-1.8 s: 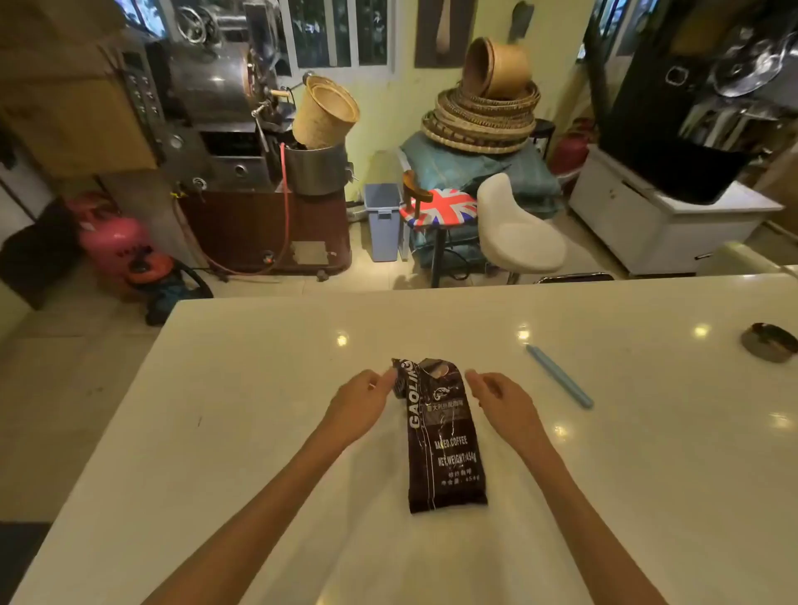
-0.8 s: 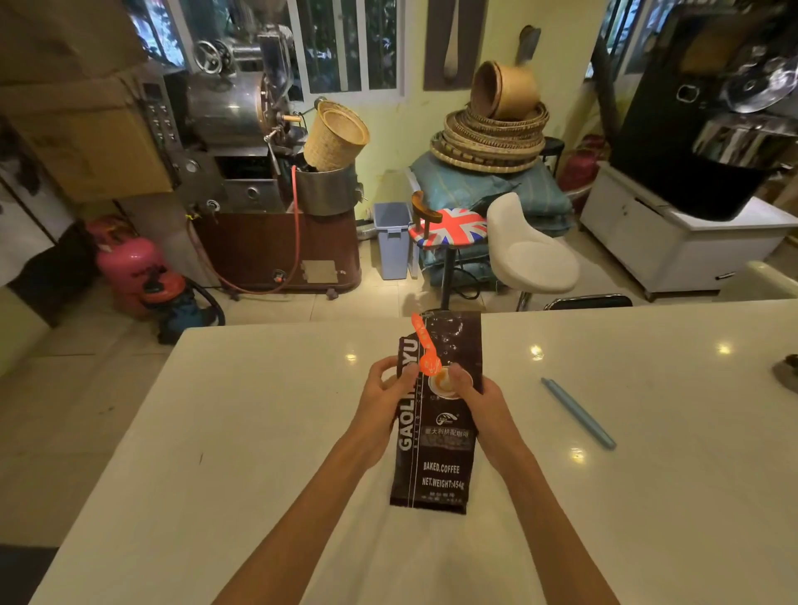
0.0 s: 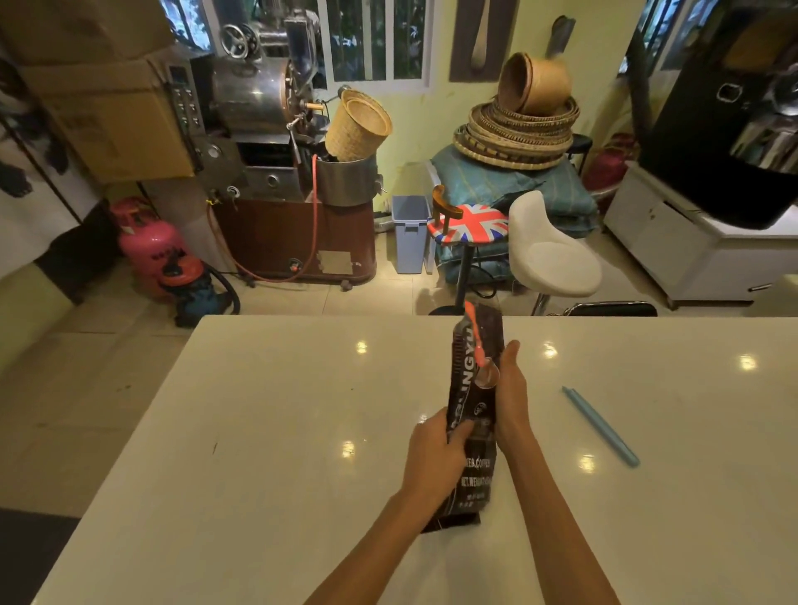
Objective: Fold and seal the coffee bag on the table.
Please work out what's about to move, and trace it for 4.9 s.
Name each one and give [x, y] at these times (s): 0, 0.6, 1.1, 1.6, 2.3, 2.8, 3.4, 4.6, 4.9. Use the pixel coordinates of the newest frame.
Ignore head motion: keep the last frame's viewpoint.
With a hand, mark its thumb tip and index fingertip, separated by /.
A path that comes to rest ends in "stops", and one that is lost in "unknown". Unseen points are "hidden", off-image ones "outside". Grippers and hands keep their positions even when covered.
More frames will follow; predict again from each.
dark brown coffee bag: [471, 424] [465, 403] [449, 409] [438, 412] [445, 428] [439, 449] [452, 433] [456, 454] [454, 463]
left hand: [472, 419]/[471, 408] [459, 389]/[465, 392] [440, 389]/[446, 384] [409, 377]/[418, 382] [433, 408]/[438, 371] [420, 397]/[414, 388] [432, 382]/[443, 398] [449, 383]/[452, 403] [430, 402]/[438, 412]
right hand: [505, 345]/[478, 356] [508, 321]/[468, 338] [483, 372]/[462, 381] [451, 418]/[447, 425] [464, 408]/[466, 375] [453, 396]/[459, 386] [464, 361]/[479, 349] [506, 402]/[479, 423] [471, 412]/[463, 422]

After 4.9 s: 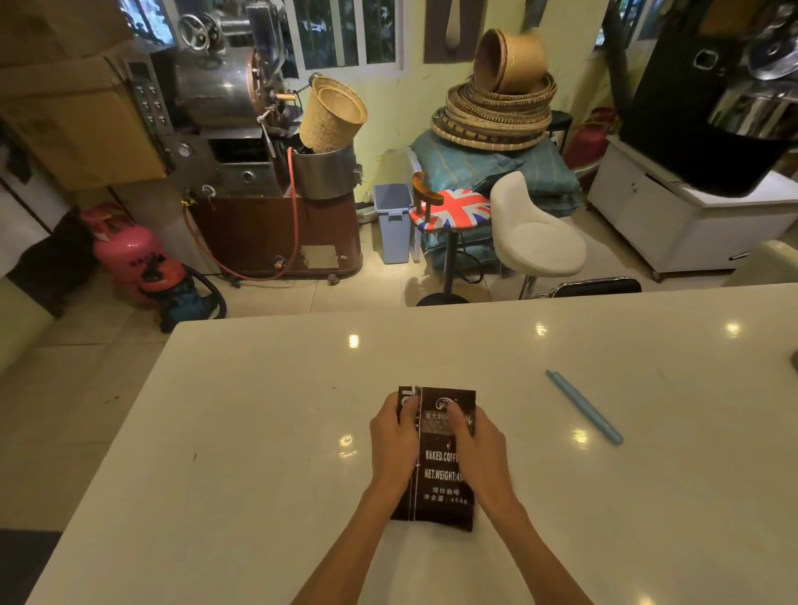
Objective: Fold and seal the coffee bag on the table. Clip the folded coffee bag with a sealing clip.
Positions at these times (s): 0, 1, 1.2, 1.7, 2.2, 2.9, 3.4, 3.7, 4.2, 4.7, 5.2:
dark brown coffee bag: [436, 457] [427, 448] [430, 446] [416, 453] [416, 453] [425, 450] [432, 448] [424, 455] [429, 452] [429, 451] [423, 443]
light blue sealing clip: [585, 407] [435, 405] [440, 417] [445, 424] [460, 408] [424, 392] [426, 395] [422, 399] [419, 399] [419, 399] [415, 390]
left hand: [409, 397]/[418, 406] [400, 392]/[407, 408] [408, 392]/[421, 407] [391, 389]/[405, 408] [409, 410]/[383, 371] [418, 408]/[361, 364] [419, 411]/[378, 365] [417, 414]/[386, 372] [395, 393]/[402, 395] [392, 394]/[398, 396] [394, 389]/[390, 388]
right hand: [450, 404]/[445, 415] [439, 408]/[437, 391] [440, 411]/[431, 402] [476, 437]/[471, 432] [485, 414]/[485, 412] [451, 398]/[467, 376] [443, 395]/[454, 374] [429, 401]/[433, 398] [431, 395]/[442, 388] [433, 393]/[440, 392] [437, 378]/[443, 377]

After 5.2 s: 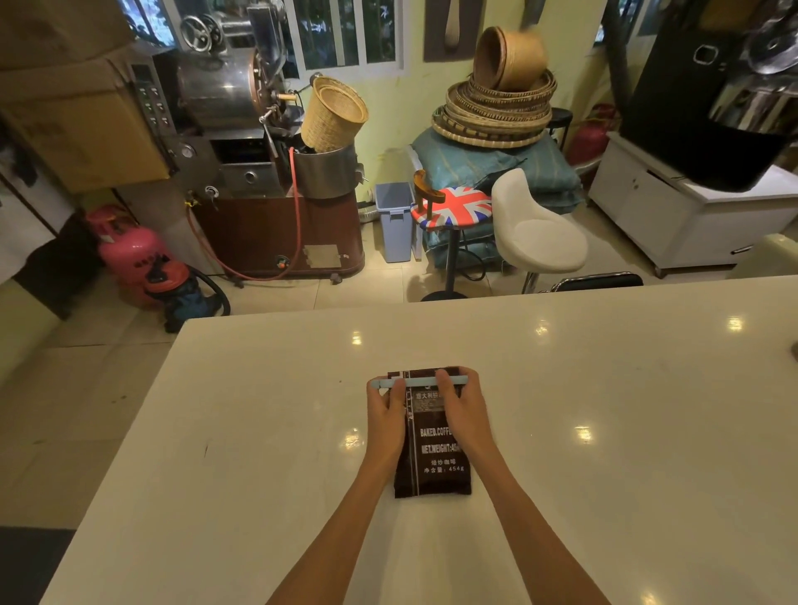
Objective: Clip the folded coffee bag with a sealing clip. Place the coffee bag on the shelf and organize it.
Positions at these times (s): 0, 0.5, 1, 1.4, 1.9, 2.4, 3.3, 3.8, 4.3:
dark brown coffee bag: [430, 433] [425, 419] [420, 414] [413, 424] [404, 450] outside hidden hidden hidden
light blue sealing clip: [421, 380] [417, 369] [409, 358] [402, 367] [410, 391] outside hidden hidden hidden
left hand: [401, 381]/[397, 381] [406, 377]/[392, 366] [384, 387]/[398, 393] [382, 399]/[394, 403] [389, 432]/[391, 417] outside unknown
right hand: [443, 370]/[449, 369] [448, 388]/[436, 402] [432, 391]/[428, 400] [448, 390]/[424, 413] [423, 436]/[419, 438] outside unknown

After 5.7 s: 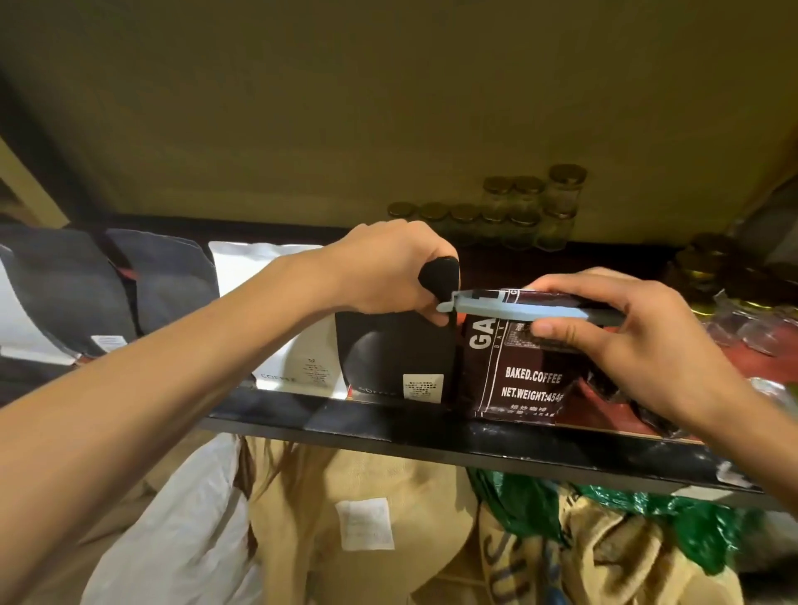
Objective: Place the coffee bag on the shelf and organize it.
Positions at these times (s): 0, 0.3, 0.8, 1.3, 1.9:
dark brown coffee bag: [524, 359] [528, 352] [528, 351] [537, 348] [533, 345]
light blue sealing clip: [524, 308] [528, 301] [536, 301] [544, 299] [546, 296]
left hand: [456, 318]/[456, 300] [454, 319]/[450, 298] [493, 286]/[470, 300] [487, 294]/[486, 289] [481, 285]/[478, 286]
right hand: [539, 325]/[524, 287] [544, 314]/[537, 280] [537, 316]/[527, 283] [534, 305]/[624, 215] [545, 329]/[655, 252]

